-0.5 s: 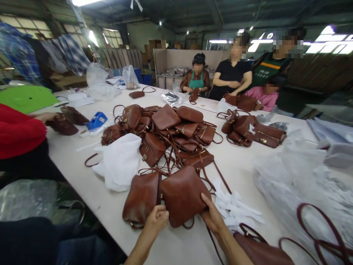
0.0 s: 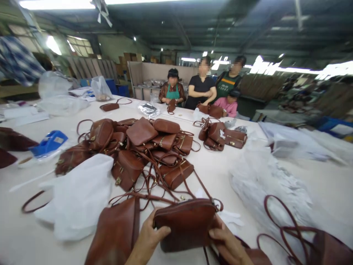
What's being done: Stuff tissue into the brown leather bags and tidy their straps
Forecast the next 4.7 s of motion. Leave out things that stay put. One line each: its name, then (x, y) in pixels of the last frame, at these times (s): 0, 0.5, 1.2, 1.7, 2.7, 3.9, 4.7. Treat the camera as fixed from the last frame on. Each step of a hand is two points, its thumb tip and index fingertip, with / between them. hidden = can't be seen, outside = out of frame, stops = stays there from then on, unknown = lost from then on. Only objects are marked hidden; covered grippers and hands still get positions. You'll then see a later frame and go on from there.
brown leather crossbody bag: (185, 225) (212, 181) (207, 180) stops
brown leather bag with gold clasp: (253, 257) outside outside outside outside outside outside
left hand: (169, 229)/(168, 213) (198, 183)/(200, 175) (211, 230)/(209, 222) outside/(232, 255) outside outside outside
right hand: (212, 236)/(205, 208) (228, 187)/(227, 179) outside outside outside outside outside

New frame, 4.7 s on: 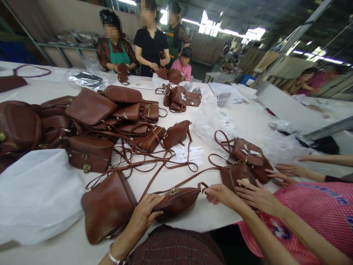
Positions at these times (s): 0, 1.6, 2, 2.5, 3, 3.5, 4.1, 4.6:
brown leather bag with gold clasp: (176, 202) (180, 209) (183, 209) (176, 207) (173, 213) (171, 209) (173, 210) (174, 210)
left hand: (162, 211)/(166, 196) (172, 216)/(176, 207) (170, 213)/(171, 204) (168, 221)/(167, 218) (161, 238)/(166, 216) (173, 172)/(173, 173) (159, 190)/(165, 192) (151, 180)/(157, 177)
right hand: (205, 187)/(205, 194) (183, 207)/(186, 216) (204, 197)/(214, 220) (193, 157)/(191, 162) (177, 167)/(172, 171) (196, 165)/(194, 157) (214, 153)/(207, 158) (193, 160)/(188, 161)

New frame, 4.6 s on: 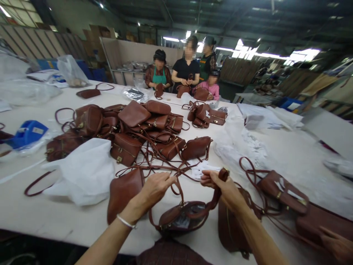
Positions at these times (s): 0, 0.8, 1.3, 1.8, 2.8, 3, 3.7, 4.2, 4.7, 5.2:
brown leather bag with gold clasp: (183, 218) (181, 217) (184, 213) (181, 209) (173, 206) (173, 207) (173, 204) (174, 204) (175, 202) (177, 202)
left hand: (167, 182)/(172, 182) (181, 170)/(184, 166) (187, 192)/(193, 175) (167, 194)/(171, 193) (163, 193)/(165, 189) (158, 195)/(162, 197) (156, 194)/(158, 192) (166, 189)/(168, 189) (170, 201)/(173, 193) (175, 208)/(174, 203)
right hand: (209, 173)/(203, 174) (193, 176)/(192, 176) (208, 162)/(200, 167) (199, 169)/(195, 173) (174, 187)/(177, 185) (176, 183)/(177, 182) (177, 177)/(177, 176) (171, 188)/(170, 183) (167, 176)/(168, 178) (169, 175)/(171, 182)

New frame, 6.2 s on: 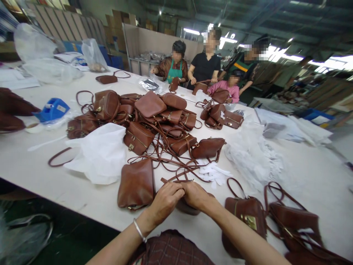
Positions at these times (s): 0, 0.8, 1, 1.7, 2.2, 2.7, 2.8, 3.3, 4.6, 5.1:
brown leather bag with gold clasp: (186, 200) (187, 195) (187, 195) (189, 194) (188, 196) (191, 198) (193, 200) stops
left hand: (181, 194)/(185, 194) (191, 202)/(186, 203) (192, 210)/(184, 205) (198, 212)/(203, 202) (189, 210)/(192, 211) (197, 205)/(199, 198) (198, 204)/(198, 203) (197, 204)/(200, 201) (188, 203)/(191, 196) (196, 200)/(198, 200)
right hand: (184, 193)/(178, 192) (189, 193)/(186, 193) (188, 196)/(185, 196) (206, 203)/(198, 197) (203, 209)/(198, 206) (207, 209)/(201, 202) (207, 207)/(204, 197) (206, 204)/(204, 199) (203, 203)/(202, 200) (221, 212)/(218, 205)

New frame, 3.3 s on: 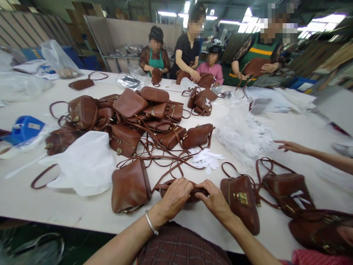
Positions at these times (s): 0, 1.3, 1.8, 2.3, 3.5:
brown leather bag with gold clasp: (185, 192) (184, 192) (186, 192) (181, 193) (179, 198)
left hand: (190, 194)/(192, 191) (180, 195)/(182, 189) (187, 192)/(189, 190) (185, 192)/(189, 190) (179, 214)/(192, 210)
right hand: (198, 193)/(196, 189) (194, 192)/(193, 190) (213, 197)/(210, 191) (199, 205)/(204, 210) (186, 179)/(184, 171)

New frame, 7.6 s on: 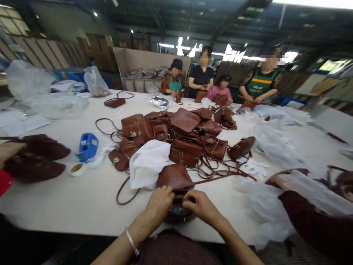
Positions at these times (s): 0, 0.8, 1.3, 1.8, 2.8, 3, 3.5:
left hand: (169, 201)/(170, 202) (169, 204)/(174, 201) (177, 218)/(175, 208) (182, 214)/(186, 203) (178, 219)/(178, 197) (165, 222)/(161, 190) (157, 205)/(159, 203)
right hand: (186, 205)/(183, 206) (184, 207)/(181, 200) (184, 208)/(178, 194) (190, 201)/(188, 204) (192, 203)/(195, 205) (192, 204)/(194, 200) (191, 203)/(191, 197)

